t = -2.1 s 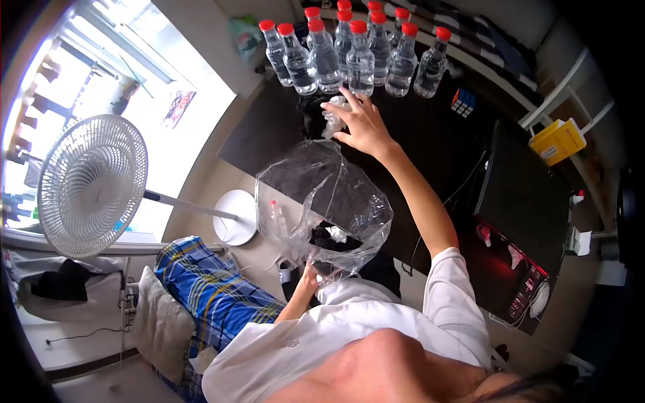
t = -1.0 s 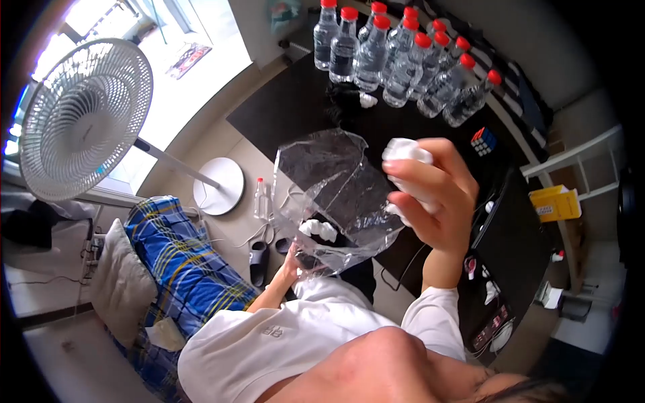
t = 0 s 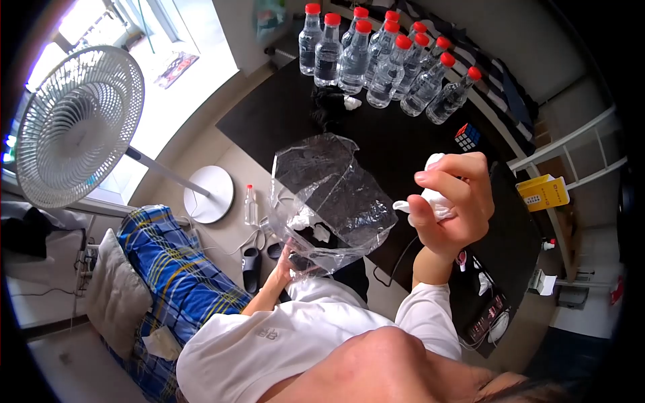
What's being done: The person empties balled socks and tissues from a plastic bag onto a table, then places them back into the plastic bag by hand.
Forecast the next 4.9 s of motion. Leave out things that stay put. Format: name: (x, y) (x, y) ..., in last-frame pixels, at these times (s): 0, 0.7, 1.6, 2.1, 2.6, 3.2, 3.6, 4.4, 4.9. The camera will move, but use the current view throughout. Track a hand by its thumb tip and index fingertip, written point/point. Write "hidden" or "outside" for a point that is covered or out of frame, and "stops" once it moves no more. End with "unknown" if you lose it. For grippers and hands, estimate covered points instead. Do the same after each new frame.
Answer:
clear plastic bag: (329, 204) (334, 206) (330, 203) (332, 202) (338, 197) (340, 197) (342, 206) (300, 216) (295, 200)
small white tissue: (352, 102) (352, 102) (352, 102) (352, 102) (359, 117) (370, 141) (382, 168) (417, 186) (391, 203)
balled black sock: (326, 102) (326, 102) (326, 102) (326, 102) (326, 102) (390, 115) (403, 191) (387, 219) (332, 237)
right hand: (401, 198)/(420, 175) (392, 126)/(397, 112) (401, 234)/(396, 184) (392, 161)/(394, 132) (317, 123)/(311, 89) (398, 116)/(382, 93) (386, 225)/(376, 140) (380, 251)/(373, 179) (374, 261)/(356, 218)

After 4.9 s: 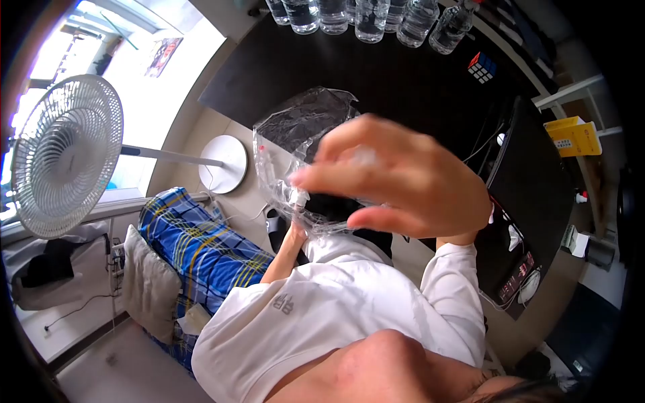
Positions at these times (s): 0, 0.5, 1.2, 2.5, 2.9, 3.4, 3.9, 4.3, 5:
clear plastic bag: (300, 156) (313, 162) (316, 164) (319, 159) (332, 95) (358, 63) (275, 28) (230, 73) (318, 201)
crumpled white tissue: hidden hidden hidden hidden hidden (357, 37) (343, 59) stops
left hand: (300, 201)/(317, 201) (301, 199)/(319, 200) (298, 204)/(315, 204) (191, 164)/(210, 150) (223, 58)/(225, 52) outside unknown
right hand: (354, 235)/(313, 185) (405, 293)/(391, 297) (495, 291)/(508, 332) (551, 345)/(539, 305) (549, 347)/(537, 298) (549, 341)/(540, 284) (565, 329)/(558, 272) (562, 200)/(553, 164) (406, 125)/(384, 89)

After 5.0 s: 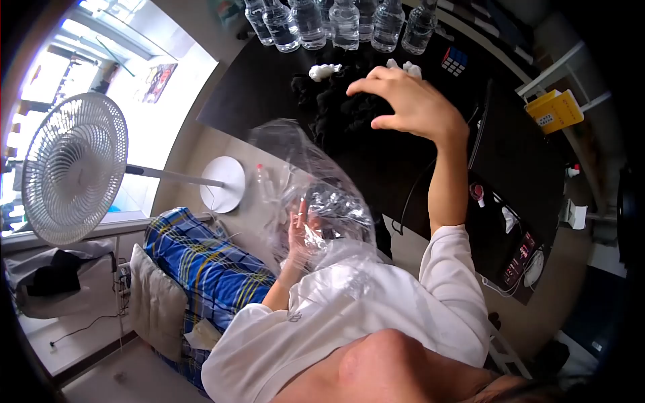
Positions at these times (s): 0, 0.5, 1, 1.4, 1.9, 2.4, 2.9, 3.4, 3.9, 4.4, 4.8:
clear plastic bag: (314, 207) (332, 200) (303, 184) (342, 200) (335, 183) (310, 182) (271, 187) (285, 172) (289, 187) (300, 188) (291, 188)
balled black sock: hidden hidden (320, 127) (320, 127) (320, 127) (320, 127) (320, 127) (369, 64) (317, 146) (292, 203) (291, 204)
left hand: (289, 214)/(303, 201) (297, 211)/(309, 207) (287, 211)/(301, 201) (271, 217)/(295, 197) (275, 225)/(254, 190) (302, 216)/(266, 188) (273, 216)/(235, 195) (286, 214)/(251, 192) (294, 217)/(257, 193) (290, 219)/(255, 195) (286, 217)/(251, 196)
right hand: (380, 119)/(356, 89) (363, 118)/(353, 105) (322, 228)/(307, 219) (348, 215)/(314, 196) (343, 215)/(283, 172) (356, 199)/(311, 156) (363, 124)/(350, 105) (358, 83)/(358, 59) (299, 175)/(292, 135) (322, 116)/(315, 95) (331, 112)/(316, 92)

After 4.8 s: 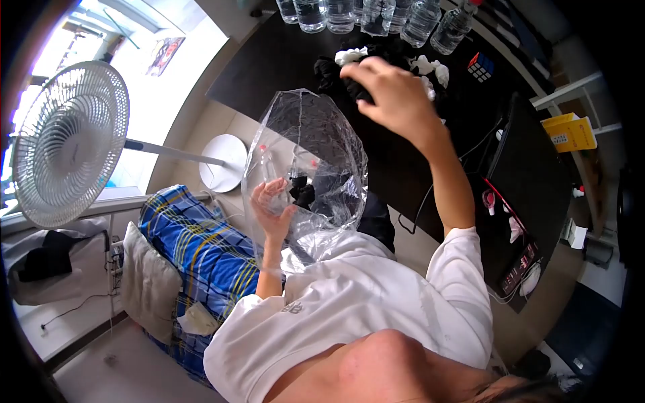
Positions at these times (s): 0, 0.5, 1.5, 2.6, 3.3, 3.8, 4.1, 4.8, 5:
clear plastic bag: (305, 176) (306, 183) (318, 173) (333, 183) (334, 179) (329, 191) (345, 187) (335, 179) (337, 179)
crumpled white tissue: (428, 89) (428, 89) (433, 51) hidden hidden hidden hidden hidden hidden
crumpled white tissue: (429, 119) (429, 119) (429, 119) (429, 119) (429, 119) (429, 119) (429, 119) (401, 121) (404, 107)
balled black sock: (301, 191) (307, 196) (312, 192) (318, 192) (320, 192) hidden hidden hidden hidden
balled black sock: (360, 89) (314, 157) (328, 196) (341, 195) (344, 196) hidden hidden hidden hidden
balled black sock: hidden (390, 82) (390, 82) (390, 82) (427, 52) (331, 191) (346, 200) stops
balled black sock: hidden (364, 90) (364, 90) (364, 90) (364, 90) (364, 90) (364, 90) (367, 108) (383, 88)
left hand: (298, 207)/(262, 181) (302, 205)/(266, 180) (304, 204)/(272, 179) (312, 206)/(281, 179) (309, 203)/(281, 178) (310, 202)/(281, 179) (296, 195)/(284, 182) (286, 190)/(291, 183) (289, 191)/(294, 182)
right hand: (361, 102)/(348, 79) (336, 187)/(304, 169) (418, 72)/(415, 39) (394, 105)/(382, 68) (430, 84)/(433, 78) (377, 200)/(336, 173) (406, 98)/(395, 64) (387, 97)/(374, 88) (399, 87)/(386, 72)

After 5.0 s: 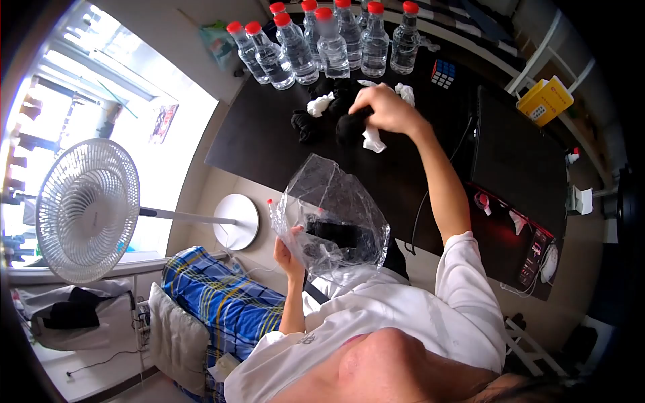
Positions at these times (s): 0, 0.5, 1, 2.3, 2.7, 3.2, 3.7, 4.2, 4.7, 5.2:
clear plastic bag: (333, 220) (330, 225) (335, 226) (331, 232) (356, 239) (336, 223) (342, 249) (345, 235) (337, 226) (329, 235)
crumpled white tissue wad: (402, 93) (402, 93) (402, 93) (402, 93) (387, 95) (376, 151) (341, 212) (324, 239) stops
crumpled white tissue: (321, 104) (321, 104) (321, 104) (321, 104) (321, 104) (321, 104) (321, 104) (318, 109) (372, 80) (310, 230)
balled black sock: (351, 127) (336, 217) (336, 234) hidden hidden hidden hidden hidden hidden hidden
balled black sock: (347, 98) (347, 98) (347, 98) hidden (343, 235) hidden hidden hidden hidden hidden
left hand: (291, 238)/(294, 230) (291, 237)/(294, 230) (289, 240)/(289, 233) (337, 251)/(311, 230) (337, 255)/(308, 233) (327, 255)/(306, 236) (331, 263)/(307, 242) (329, 259)/(305, 241) (324, 257)/(307, 240) (324, 257)/(304, 239)
right hand: (365, 122)/(350, 112) (346, 199)/(326, 193) (330, 218)/(336, 194) (298, 249)/(301, 222) (377, 103)/(381, 81) (362, 168)/(362, 137) (340, 254)/(306, 231) (310, 138)/(305, 114) (357, 87)/(357, 76) (353, 236)/(316, 239)

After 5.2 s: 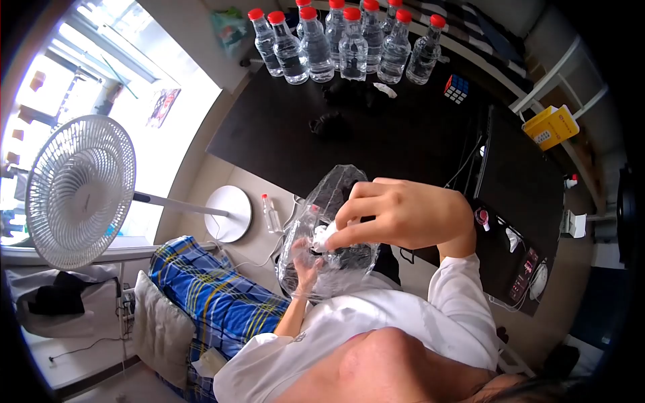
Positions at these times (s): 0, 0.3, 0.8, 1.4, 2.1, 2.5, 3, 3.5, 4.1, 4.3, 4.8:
clear plastic bag: (329, 237) (327, 234) (332, 237) (323, 231) (328, 238) (325, 236) (337, 227) (339, 227) (340, 228) (332, 235) (333, 238)
small white tissue: (385, 90) (385, 90) (385, 90) (385, 90) (385, 90) (385, 90) hidden hidden (356, 236) (347, 239) (331, 253)
balled black sock: (329, 126) (329, 126) (329, 126) (354, 104) (334, 199) (315, 242) (324, 236) (326, 236) (324, 238) (332, 241) (327, 236)
balled black sock: (340, 93) (340, 93) (340, 93) (340, 93) (340, 93) (340, 93) (340, 93) (332, 97) (338, 215) (341, 233) (337, 232)
right hand: (367, 243)/(332, 244) (358, 249)/(328, 252) (347, 182)/(333, 160) (362, 111)/(355, 97) (351, 236)/(345, 180) (368, 254)/(335, 241) (350, 110)/(346, 79) (347, 102)/(353, 96) (341, 223)/(324, 191) (329, 236)/(318, 213) (338, 185)/(321, 156)

